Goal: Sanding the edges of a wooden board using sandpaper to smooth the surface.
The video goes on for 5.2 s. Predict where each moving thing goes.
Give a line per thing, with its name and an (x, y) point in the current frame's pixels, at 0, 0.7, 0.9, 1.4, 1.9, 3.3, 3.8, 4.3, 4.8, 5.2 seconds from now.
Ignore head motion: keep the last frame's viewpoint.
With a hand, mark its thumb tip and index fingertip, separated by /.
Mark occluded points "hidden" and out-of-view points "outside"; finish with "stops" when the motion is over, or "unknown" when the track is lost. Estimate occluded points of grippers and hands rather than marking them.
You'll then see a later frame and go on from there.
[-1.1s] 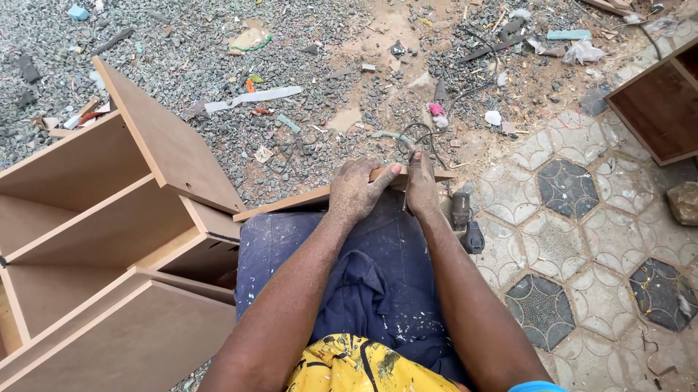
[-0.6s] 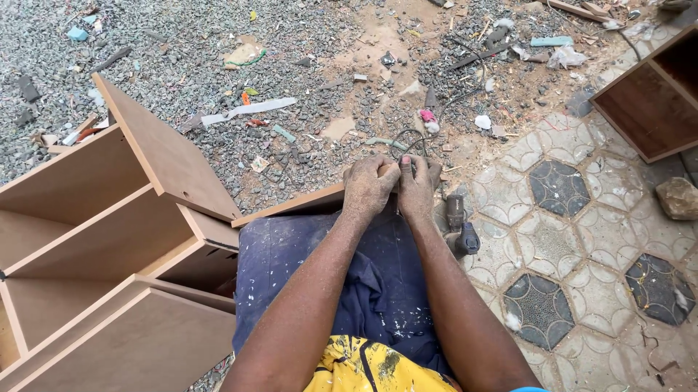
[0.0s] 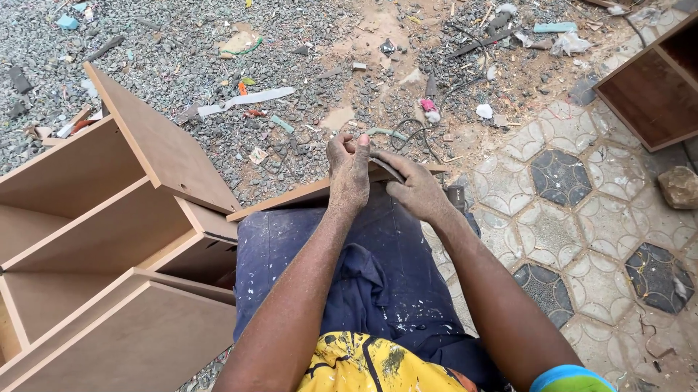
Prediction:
brown wooden board: (336, 187) (335, 185) (332, 185) (335, 184) (336, 183) (318, 190) (325, 186) (330, 184) stops
folded dark and teal sandpaper: (384, 168) (380, 173) (402, 169) (355, 168) (373, 170) (376, 168) (378, 167) (370, 165) (392, 166) (376, 166)
left hand: (364, 136)/(352, 136) (368, 140)/(353, 137) (383, 152)/(361, 139) (337, 148)/(337, 149) (356, 188)/(345, 178) (360, 171)/(356, 173) (360, 171)/(356, 172) (358, 178)/(359, 172) (360, 184)/(357, 175) (360, 182)/(349, 180)
right hand: (396, 192)/(376, 155) (387, 189)/(370, 145) (405, 192)/(401, 154) (350, 197)/(346, 156) (385, 195)/(373, 158) (366, 181)/(379, 158) (365, 183)/(383, 160) (358, 179)/(364, 160) (385, 176)/(382, 167) (368, 180)/(366, 170)

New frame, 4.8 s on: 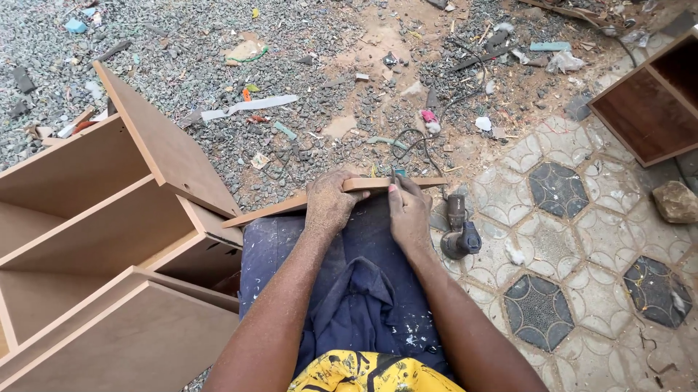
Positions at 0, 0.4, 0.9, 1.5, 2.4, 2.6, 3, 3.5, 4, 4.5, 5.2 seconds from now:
folded dark and teal sandpaper: (398, 180) (383, 178) (411, 182) (374, 181) (370, 173) (366, 171) (400, 156) (383, 158) (374, 151) (346, 162) (396, 157)
left hand: (366, 196)/(362, 187) (366, 193)/(354, 192) (373, 196)/(355, 192) (368, 188)/(331, 159) (357, 192)/(349, 173) (354, 167)/(362, 175) (368, 179)/(363, 187) (363, 165)/(359, 188) (345, 175)/(341, 191) (328, 171)/(339, 191) (312, 152)/(328, 189)
right hand: (391, 189)/(388, 180) (374, 192)/(372, 182) (402, 190)/(401, 189) (374, 203)/(371, 175) (368, 198)/(371, 165) (368, 179)/(372, 166) (400, 158)/(409, 142) (375, 155)/(388, 151) (369, 146)/(372, 137) (343, 165)/(344, 161) (387, 157)/(394, 159)

